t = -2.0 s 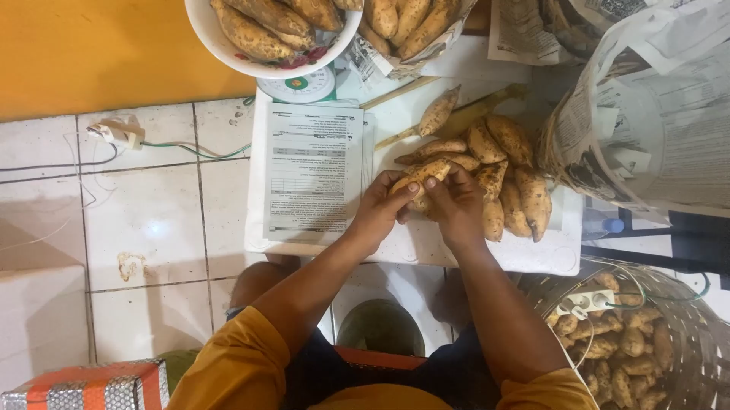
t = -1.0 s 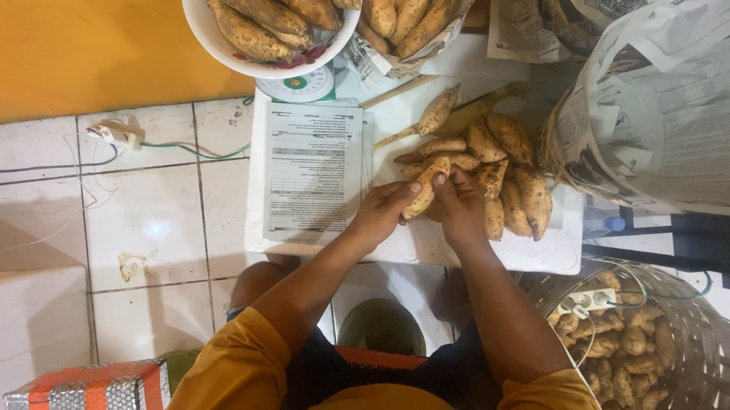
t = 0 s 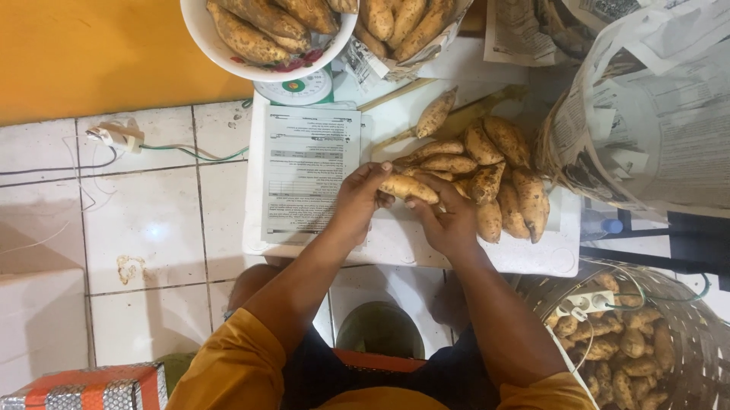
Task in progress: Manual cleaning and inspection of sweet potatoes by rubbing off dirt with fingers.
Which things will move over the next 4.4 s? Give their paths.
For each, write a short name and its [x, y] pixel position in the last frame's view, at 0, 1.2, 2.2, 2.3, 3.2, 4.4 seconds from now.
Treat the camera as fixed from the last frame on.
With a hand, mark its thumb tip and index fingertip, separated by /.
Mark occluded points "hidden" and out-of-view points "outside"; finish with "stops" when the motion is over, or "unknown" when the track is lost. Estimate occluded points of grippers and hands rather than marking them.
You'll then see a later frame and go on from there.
large pale sweet potato: [408, 188] [425, 190] [427, 180] [428, 179] [425, 180] [425, 185]
left hand: [389, 165]/[392, 171] [418, 183]/[427, 199] [428, 194]/[425, 189] [420, 191]/[422, 191] [414, 176]/[416, 188] [416, 177]/[419, 194]
right hand: [413, 201]/[420, 176] [432, 185]/[429, 162] [438, 175]/[437, 168] [435, 176]/[434, 167] [450, 172]/[434, 162] [445, 182]/[440, 164]

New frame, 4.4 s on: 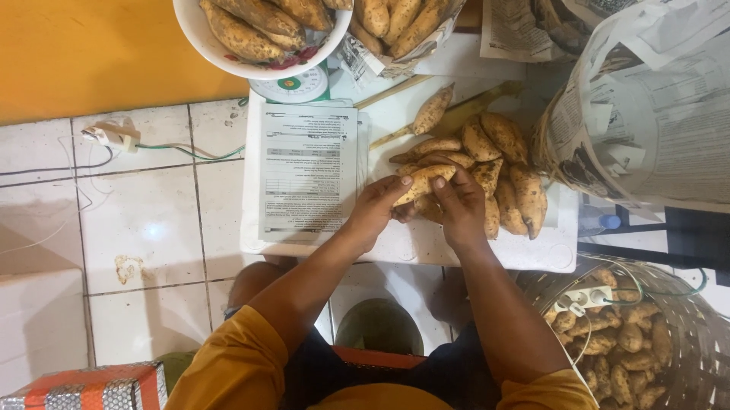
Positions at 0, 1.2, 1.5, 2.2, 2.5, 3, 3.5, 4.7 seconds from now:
large pale sweet potato: [422, 182] [409, 176] [404, 175] [401, 178] [401, 180] stops
left hand: [413, 174]/[416, 191] [382, 160]/[387, 169] [376, 159]/[387, 175] [369, 157]/[386, 153] [377, 161]/[391, 152] [388, 166]/[396, 155] [384, 166]/[395, 150] [382, 165]/[384, 163]
right hand: [442, 179]/[437, 161] [411, 191]/[426, 167] [408, 192]/[424, 169] [402, 193]/[418, 170] [398, 196]/[416, 175] [399, 199]/[418, 180] [399, 197]/[411, 174] [403, 197]/[421, 169]

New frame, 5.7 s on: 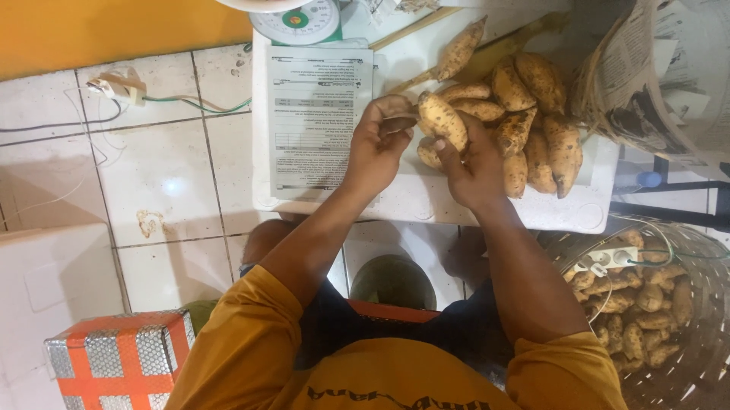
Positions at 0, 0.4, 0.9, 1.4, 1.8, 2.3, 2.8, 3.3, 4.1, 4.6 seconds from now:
large pale sweet potato: [441, 121] [434, 131] [436, 136] [443, 131] [449, 130] [437, 130] [431, 130] [422, 134] [444, 133] [422, 123]
left hand: [407, 128]/[404, 102] [419, 121]/[419, 101] [430, 137]/[428, 118] [426, 124]/[430, 127] [434, 135]/[433, 126] [421, 124]/[421, 105] [430, 131]/[429, 106] [437, 129]/[435, 124] [434, 123]/[432, 127] [394, 102]/[408, 90]
right hand: [443, 138]/[448, 111] [455, 134]/[440, 143] [442, 137]/[441, 116] [451, 131]/[448, 114] [471, 119]/[461, 116] [455, 127]/[457, 122] [463, 119]/[445, 133] [450, 135]/[435, 155] [451, 128]/[459, 109] [431, 139]/[438, 116]

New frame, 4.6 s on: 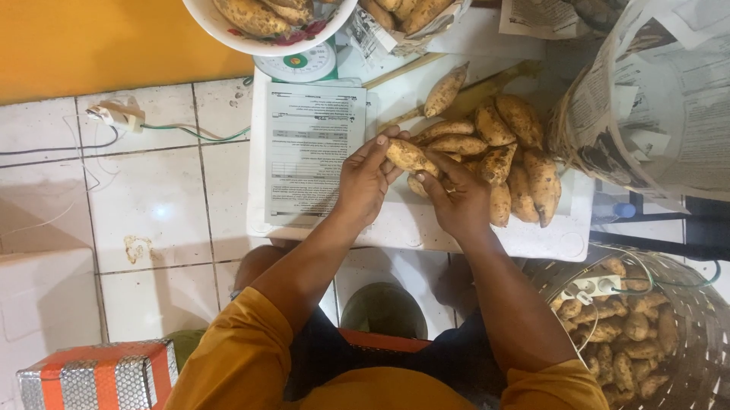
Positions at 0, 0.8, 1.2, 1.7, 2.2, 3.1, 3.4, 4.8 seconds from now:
left hand: [385, 138]/[398, 127] [417, 163]/[407, 136] [403, 149]/[403, 134] [396, 138]/[406, 130] [415, 161]/[413, 140] [412, 155]/[413, 132] [406, 147]/[404, 136] [392, 142]/[403, 132]
right hand: [419, 172]/[425, 151] [407, 187]/[427, 160] [409, 186]/[423, 163] [411, 183]/[414, 155] [436, 168]/[415, 168] [426, 165]/[412, 164] [418, 176]/[431, 153] [421, 173]/[423, 161]

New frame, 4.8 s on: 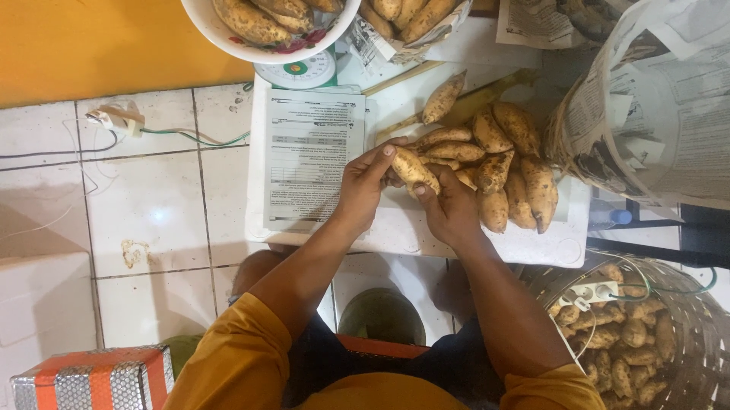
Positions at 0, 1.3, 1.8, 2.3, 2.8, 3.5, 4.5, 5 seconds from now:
large pale sweet potato: [413, 170] [424, 179] [431, 175] [425, 179] [429, 175] [461, 162] outside outside
left hand: [391, 148]/[402, 139] [432, 188]/[427, 171] [419, 170]/[426, 175] [421, 163]/[426, 182] [431, 182]/[426, 174] [427, 203]/[430, 204] [415, 206]/[416, 189] [416, 207]/[413, 199]
right hand: [420, 180]/[422, 168] [468, 165]/[448, 160] [428, 171]/[433, 154] [437, 167]/[432, 159] [473, 157]/[459, 168] [467, 157]/[484, 143] outside outside

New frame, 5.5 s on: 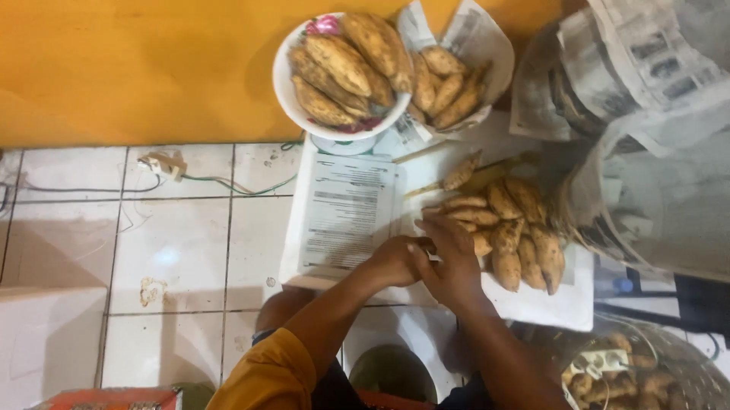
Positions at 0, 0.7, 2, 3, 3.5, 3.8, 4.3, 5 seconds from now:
small tapered sweet potato: [461, 172] [461, 172] [461, 172] [373, 304] [393, 346] [405, 337] [412, 329] [413, 326]
left hand: [435, 265]/[429, 263] [424, 269]/[424, 262] [437, 205]/[435, 207] [372, 306]/[383, 298] [407, 330]/[404, 352] [397, 343]/[395, 350] [406, 327]/[404, 323] [399, 320]/[401, 321]
right hand: [409, 245]/[417, 222] [427, 266]/[429, 254] [408, 286]/[427, 294] [395, 299]/[402, 295] [399, 356]/[403, 322] [410, 343]/[415, 326] [406, 354]/[415, 335] [406, 360]/[422, 339]

